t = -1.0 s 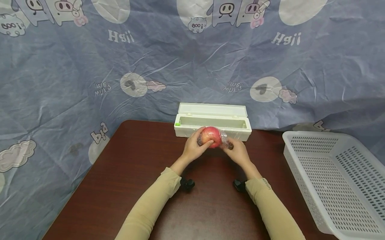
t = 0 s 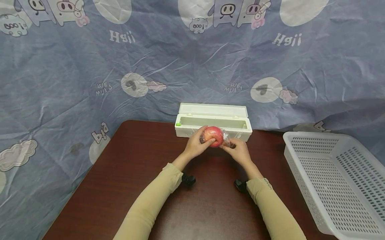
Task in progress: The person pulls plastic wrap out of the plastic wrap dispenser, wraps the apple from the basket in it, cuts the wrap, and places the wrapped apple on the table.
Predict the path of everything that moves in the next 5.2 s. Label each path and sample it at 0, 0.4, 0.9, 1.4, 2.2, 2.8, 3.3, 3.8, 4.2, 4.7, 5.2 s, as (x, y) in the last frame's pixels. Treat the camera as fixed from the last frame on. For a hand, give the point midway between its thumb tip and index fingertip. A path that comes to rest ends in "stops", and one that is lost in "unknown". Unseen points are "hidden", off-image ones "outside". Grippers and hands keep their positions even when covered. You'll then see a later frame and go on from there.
left hand: (215, 133) (216, 132) (216, 131) (215, 131) (215, 135) (216, 136) (216, 138) stops
right hand: (227, 147) (228, 142) (227, 137) (223, 138) (224, 136) (224, 137) (225, 139) (224, 145) (224, 143) stops

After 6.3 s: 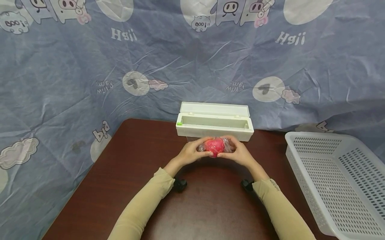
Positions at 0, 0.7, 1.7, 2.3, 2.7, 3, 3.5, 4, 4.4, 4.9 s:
red apple: (215, 147) (215, 147) (216, 147) (216, 145) (216, 144) (216, 143) (215, 141) stops
left hand: (217, 146) (218, 146) (217, 144) (216, 141) (216, 144) (216, 143) stops

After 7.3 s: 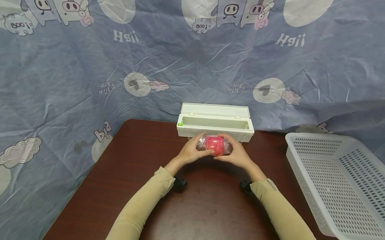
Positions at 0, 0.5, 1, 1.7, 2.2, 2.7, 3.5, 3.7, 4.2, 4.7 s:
clear plastic wrap sheet: (226, 146) (224, 145) (226, 146) (225, 144) (223, 145) (222, 144) (218, 145) (217, 145) (215, 146) (199, 145)
left hand: (215, 142) (216, 146) (217, 146) (216, 145) (214, 146) (214, 148) (213, 148) (213, 147) (212, 145) (200, 134)
right hand: (221, 147) (221, 146) (222, 147) (222, 147) (222, 147) (222, 148) (222, 149) (222, 149) (223, 147) (225, 138)

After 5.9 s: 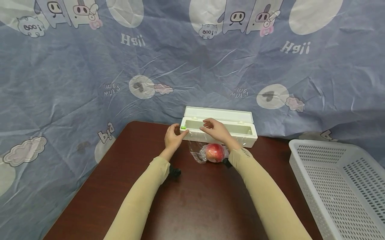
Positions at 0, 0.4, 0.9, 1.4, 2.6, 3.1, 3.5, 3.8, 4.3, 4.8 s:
right hand: (206, 125) (201, 125) (195, 127) (193, 127) stops

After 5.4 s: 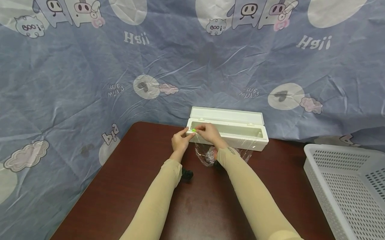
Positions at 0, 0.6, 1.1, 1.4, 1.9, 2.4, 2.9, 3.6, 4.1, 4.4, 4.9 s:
green slide cutter: (194, 130) (195, 130) (197, 130) (200, 131) (205, 131) (208, 132) (210, 132) (214, 133) (216, 133) (218, 133) (223, 134)
right hand: (200, 130) (200, 130) (202, 130) (206, 131) (210, 131) (214, 132) (217, 132) (219, 132) (222, 133) (224, 133) (230, 134)

